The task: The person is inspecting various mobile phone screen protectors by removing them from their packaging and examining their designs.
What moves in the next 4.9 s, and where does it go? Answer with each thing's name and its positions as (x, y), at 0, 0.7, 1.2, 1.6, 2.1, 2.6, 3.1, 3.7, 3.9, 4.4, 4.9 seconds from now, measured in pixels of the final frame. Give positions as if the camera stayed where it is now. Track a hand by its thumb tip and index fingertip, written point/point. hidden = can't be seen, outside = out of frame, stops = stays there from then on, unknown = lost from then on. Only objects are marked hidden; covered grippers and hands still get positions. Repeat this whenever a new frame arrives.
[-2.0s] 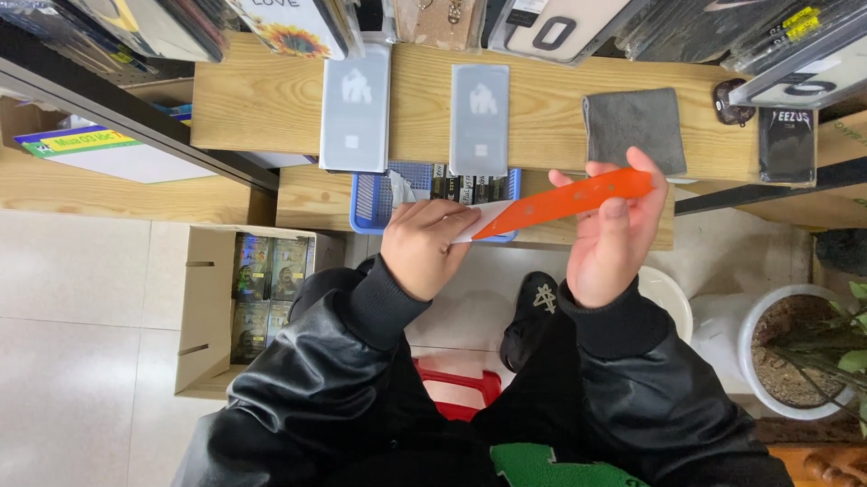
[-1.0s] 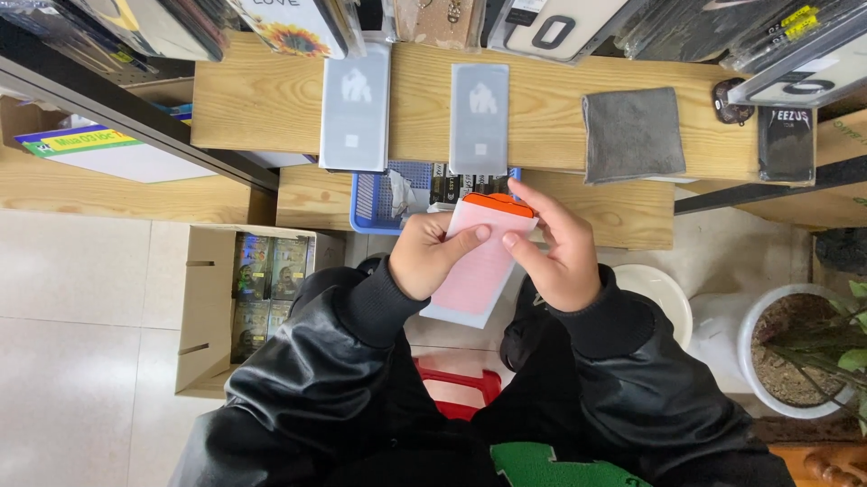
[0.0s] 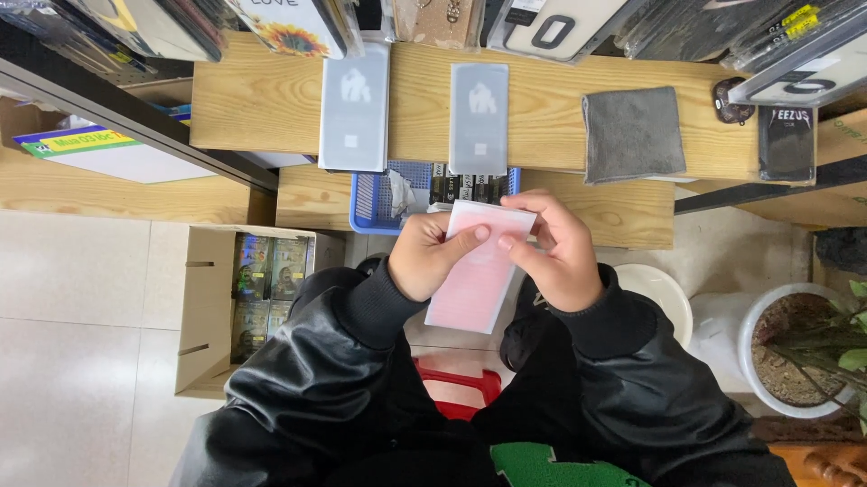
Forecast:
orange screen protector: (477, 268) (451, 258) (461, 233) (484, 260) (484, 269) (503, 262) (471, 286) (432, 236) (427, 229) (439, 183) (371, 140)
translucent sleeve of the orange protector: (477, 268) (451, 258) (461, 233) (484, 260) (484, 269) (503, 262) (471, 286) (432, 236) (426, 229) (439, 183) (371, 140)
left hand: (493, 226)/(489, 241) (400, 165)/(430, 194) (444, 191)/(447, 206) (490, 223)/(472, 231) (498, 235)/(482, 237) (499, 315)/(494, 263) (476, 228)/(467, 255) (370, 164)/(405, 192) (361, 162)/(393, 182) (433, 186)/(423, 168) (361, 141)/(321, 105)
right hand: (504, 241)/(506, 209) (447, 294)/(444, 296) (455, 303)/(446, 300) (492, 231)/(490, 258) (527, 210)/(525, 235) (542, 205)/(534, 227) (500, 233)/(508, 261) (457, 279)/(459, 313) (458, 272)/(464, 309) (470, 245)/(472, 280) (471, 255)/(465, 267)

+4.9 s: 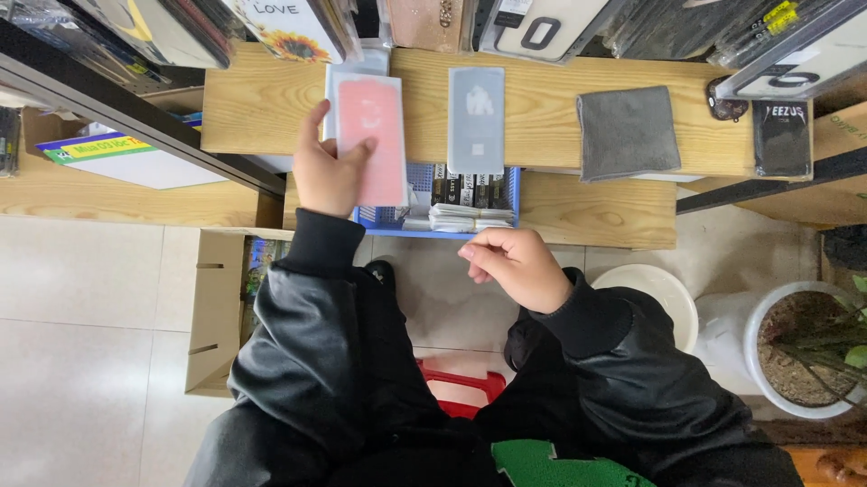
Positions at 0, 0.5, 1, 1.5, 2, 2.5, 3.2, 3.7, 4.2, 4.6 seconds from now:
orange screen protector: (370, 141) (359, 116) stops
translucent sleeve of the orange protector: (370, 141) (359, 113) stops
black gorilla-print screen protector: (475, 120) (475, 120) (475, 120) (475, 120) (478, 128) (411, 196) (455, 210) (443, 201) (505, 277) (511, 270)
translucent sleeve of the black protector: (475, 120) (475, 120) (475, 120) (475, 120) (478, 128) (411, 196) (451, 236) (443, 232) (493, 303) (496, 309)
left hand: (362, 144)/(324, 110) (357, 119)/(336, 103) (369, 118)/(332, 98) (468, 147)/(456, 130) (467, 191)/(452, 177) (369, 144)/(454, 140) (422, 190)/(511, 221) (394, 185)/(491, 196) (469, 245)/(546, 300) (465, 239)/(551, 290)
right hand: (468, 250)/(463, 263) (464, 258)/(455, 257) (465, 256)/(456, 257) (490, 156)/(513, 181) (486, 164)/(490, 176) (457, 245)/(456, 255) (444, 275)/(443, 260) (494, 238)/(490, 225) (558, 268)/(495, 201) (561, 266)/(516, 198)

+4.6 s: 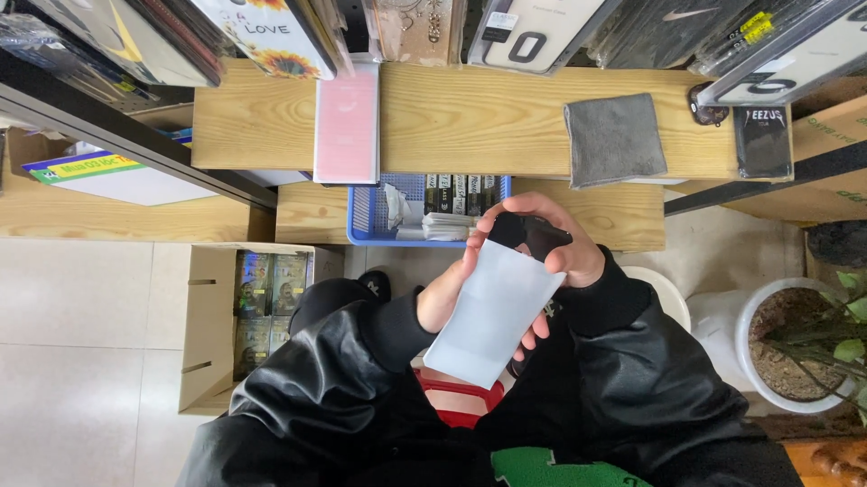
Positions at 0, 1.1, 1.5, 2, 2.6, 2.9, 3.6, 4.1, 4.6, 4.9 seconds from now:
black gorilla-print screen protector: (507, 275) (554, 219) (497, 272) (481, 286) (463, 268) (458, 262) (410, 229) (454, 264) (439, 250) (411, 230)
translucent sleeve of the black protector: (493, 314) (489, 333) (471, 354) (443, 298) (428, 287) (421, 278) (379, 252) (421, 270) (404, 256) (378, 250)
left hand: (459, 245)/(546, 293) (485, 257)/(553, 303) (468, 237)/(539, 278) (449, 226)/(521, 261) (421, 207)/(492, 211) (418, 207)/(481, 202) (351, 174)/(440, 177) (431, 205)/(480, 214) (394, 183)/(461, 184) (353, 168)/(438, 175)
right hand: (555, 269)/(509, 203) (642, 151)/(580, 127) (546, 193)/(498, 186) (538, 197)/(472, 198) (501, 241)/(478, 177) (486, 258)/(459, 195) (454, 361)/(405, 303) (482, 244)/(471, 173) (450, 328)/(415, 259) (433, 379)/(388, 319)

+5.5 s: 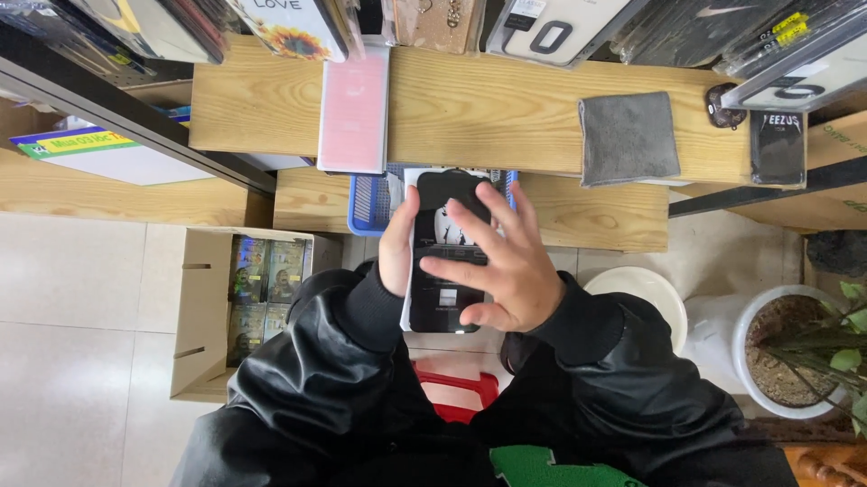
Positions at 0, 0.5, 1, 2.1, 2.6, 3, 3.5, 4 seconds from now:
black gorilla-print screen protector: (450, 250) (467, 272) (443, 232) (477, 285) (468, 262) (468, 255) (453, 241) (418, 215)
translucent sleeve of the black protector: (412, 257) (431, 272) (406, 242) (461, 241) (430, 273) (427, 266) (415, 250) (382, 235)
left hand: (407, 168)/(486, 187) (447, 205)/(504, 207) (396, 173)/(477, 195) (468, 219)/(522, 242) (432, 213)/(499, 218) (433, 193)/(491, 204) (412, 180)/(466, 179) (363, 167)/(442, 162)
right hand: (464, 333)/(421, 270) (507, 268)/(475, 198) (439, 378)/(396, 317) (500, 290)/(472, 213) (506, 262)/(495, 177) (508, 254)/(508, 165) (498, 295)/(485, 191) (487, 318)/(457, 226)

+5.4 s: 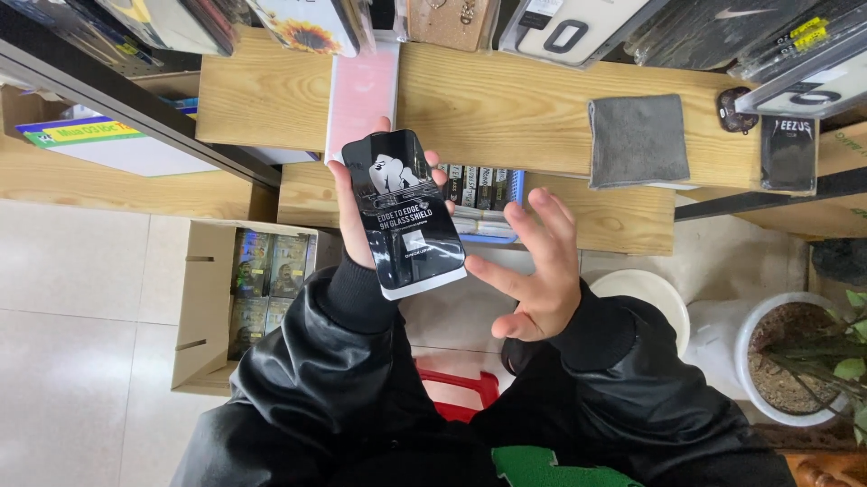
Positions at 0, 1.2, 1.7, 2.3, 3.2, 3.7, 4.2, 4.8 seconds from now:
black gorilla-print screen protector: (402, 208) (462, 241) (496, 273) (494, 226) (538, 233) stops
translucent sleeve of the black protector: (421, 280) (436, 245) (472, 256) (473, 232) (447, 226) (452, 226) stops
left hand: (323, 149)/(434, 141) (436, 193)/(454, 152) (514, 279)/(517, 183) (521, 262)/(482, 163) (449, 209)/(458, 154) (454, 203)/(462, 159) stops
right hand: (502, 346)/(466, 269) (490, 361)/(444, 291) (526, 310)/(493, 235) (507, 234)/(496, 170) (606, 197)/(515, 191) (598, 183)/(504, 185) (604, 186)/(527, 198) (605, 197)/(520, 202)

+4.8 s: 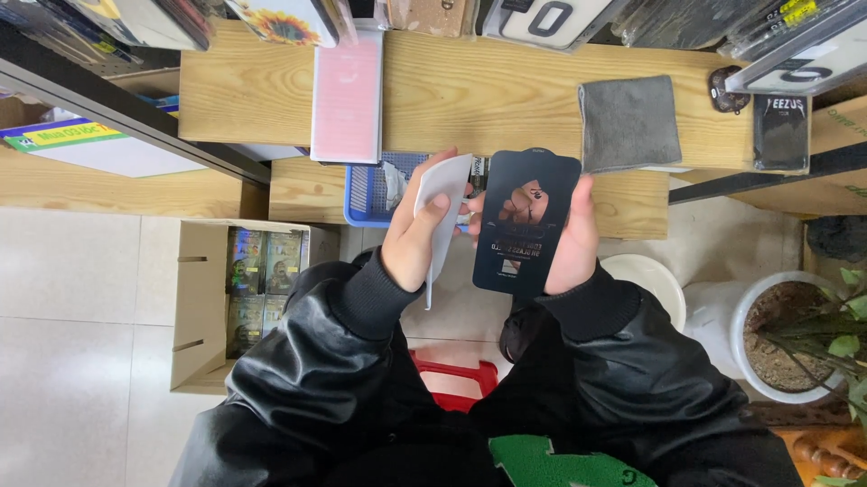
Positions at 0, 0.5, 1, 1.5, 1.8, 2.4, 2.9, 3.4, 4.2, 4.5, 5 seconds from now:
black gorilla-print screen protector: (526, 223) (524, 225) (528, 217) (552, 190) (590, 176) (561, 184) (505, 195) (475, 242) (466, 242) (449, 238) (439, 213)
translucent sleeve of the black protector: (443, 221) (444, 220) (445, 221) (458, 192) (462, 202) (462, 202) (466, 218) (475, 257) (466, 244) (449, 238) (439, 213)
left hand: (440, 195)/(452, 154) (436, 197)/(454, 155) (440, 196)/(457, 157) (453, 192)/(470, 170) (451, 202)/(470, 186) (453, 206)/(463, 197) (479, 213)/(484, 205) (491, 213)/(486, 209) (474, 198)/(468, 201) (411, 172)/(424, 196) (405, 164)/(416, 184)
right hand: (592, 185)/(506, 192) (587, 189)/(503, 192) (602, 191)/(498, 177) (605, 180)/(578, 124) (676, 166)/(667, 108) (644, 166)/(606, 121) (527, 200)/(565, 133) (497, 220)/(495, 173) (483, 228)/(490, 176) (438, 275)/(421, 248) (436, 284)/(428, 289)

